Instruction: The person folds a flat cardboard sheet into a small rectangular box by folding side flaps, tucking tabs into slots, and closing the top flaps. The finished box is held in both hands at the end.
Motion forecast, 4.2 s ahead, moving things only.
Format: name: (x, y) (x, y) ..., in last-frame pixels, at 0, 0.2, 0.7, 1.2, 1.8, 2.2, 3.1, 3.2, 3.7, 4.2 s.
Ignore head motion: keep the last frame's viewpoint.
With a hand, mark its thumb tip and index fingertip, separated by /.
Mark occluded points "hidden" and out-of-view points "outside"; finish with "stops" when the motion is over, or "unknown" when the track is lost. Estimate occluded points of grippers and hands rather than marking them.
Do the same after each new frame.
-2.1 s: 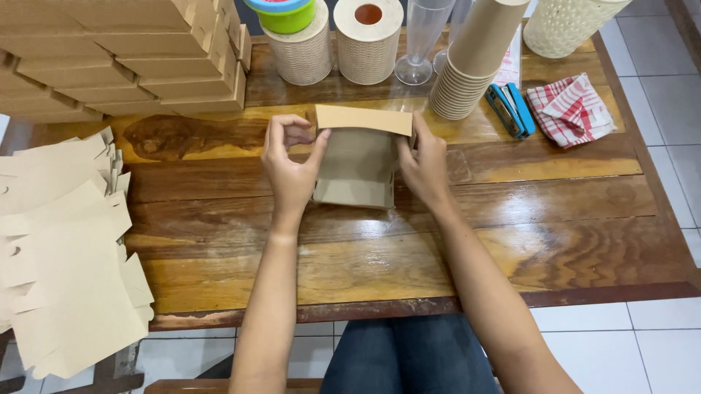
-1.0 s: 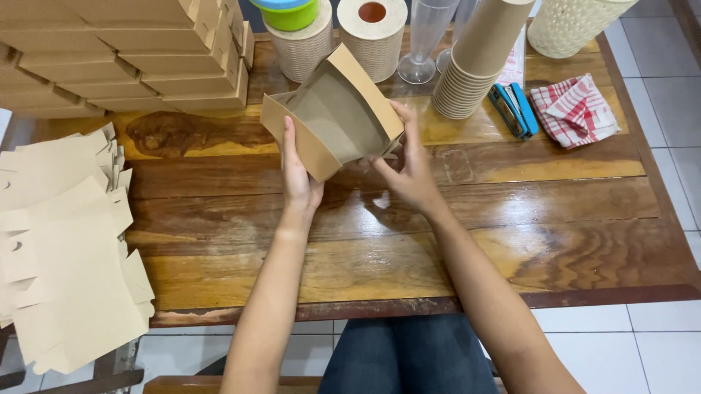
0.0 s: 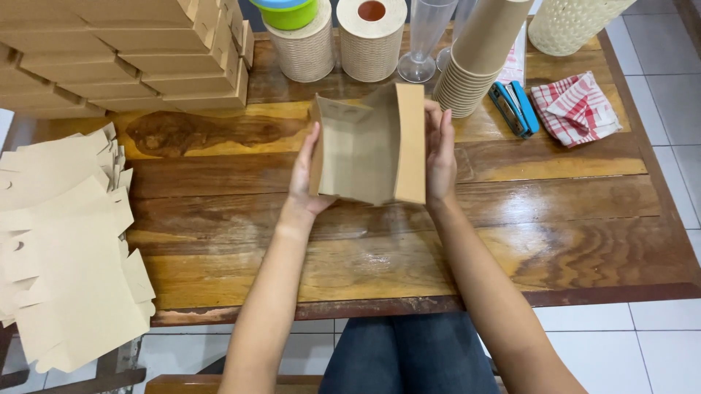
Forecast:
brown cardboard box: (367, 144) (395, 184) (401, 193) (376, 169) (333, 126) (342, 125) (336, 124) (336, 118) (351, 106) (343, 107)
left hand: (308, 125)/(338, 124) (345, 139)/(372, 144) (360, 147)/(383, 154) (372, 142)/(393, 151) (310, 125)/(285, 130) (321, 125)/(302, 118) (312, 122)/(274, 116) (329, 128)/(280, 107) (373, 146)/(365, 141) (367, 143)/(359, 140)
right hand: (451, 115)/(405, 99) (456, 105)/(404, 106) (460, 109)/(430, 133) (428, 111)/(412, 107) (351, 159)/(357, 115) (373, 144)/(376, 106) (363, 148)/(350, 128) (370, 138)/(356, 118) (390, 127)/(379, 104) (368, 144)/(363, 116)

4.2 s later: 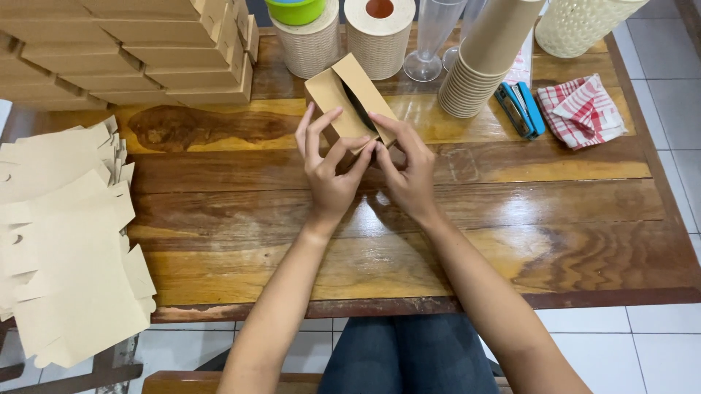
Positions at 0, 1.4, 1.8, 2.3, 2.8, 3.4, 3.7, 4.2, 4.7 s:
brown cardboard box: (352, 104) (368, 110) (355, 137) (357, 144) (360, 141) (384, 138) (376, 142) (381, 129) (374, 123)
left hand: (375, 141)/(367, 139) (356, 140)/(315, 107) (304, 129)/(281, 84) (312, 131)/(311, 107) (305, 130)/(298, 91) (319, 139)/(327, 97) (332, 127)/(333, 97) (344, 138)/(329, 127) (385, 165)/(360, 119)
right hand: (376, 142)/(372, 114) (366, 156)/(390, 112) (374, 164)/(382, 124) (383, 159)/(380, 122) (399, 142)/(387, 116) (429, 116)/(403, 110) (422, 122)/(410, 106) (411, 122)/(440, 87) (386, 138)/(400, 99)

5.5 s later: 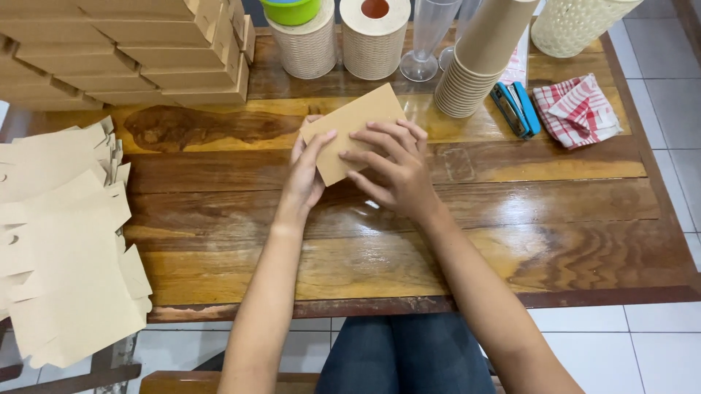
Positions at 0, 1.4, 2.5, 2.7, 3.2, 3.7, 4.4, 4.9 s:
brown cardboard box: (354, 132) (350, 145) (365, 127) (359, 128) (361, 136) (360, 151) stops
left hand: (328, 130)/(322, 120) (334, 129)/(322, 111) (337, 127)/(332, 105) (318, 126)/(319, 107) (330, 124)/(308, 108) (331, 126)/(340, 125) stops
right hand: (346, 172)/(347, 158) (361, 148)/(377, 94) (400, 120)/(408, 84) (392, 126)/(404, 86) (392, 132)/(404, 90) (380, 129)/(387, 118) (385, 123)/(387, 114) (385, 123)/(386, 115)

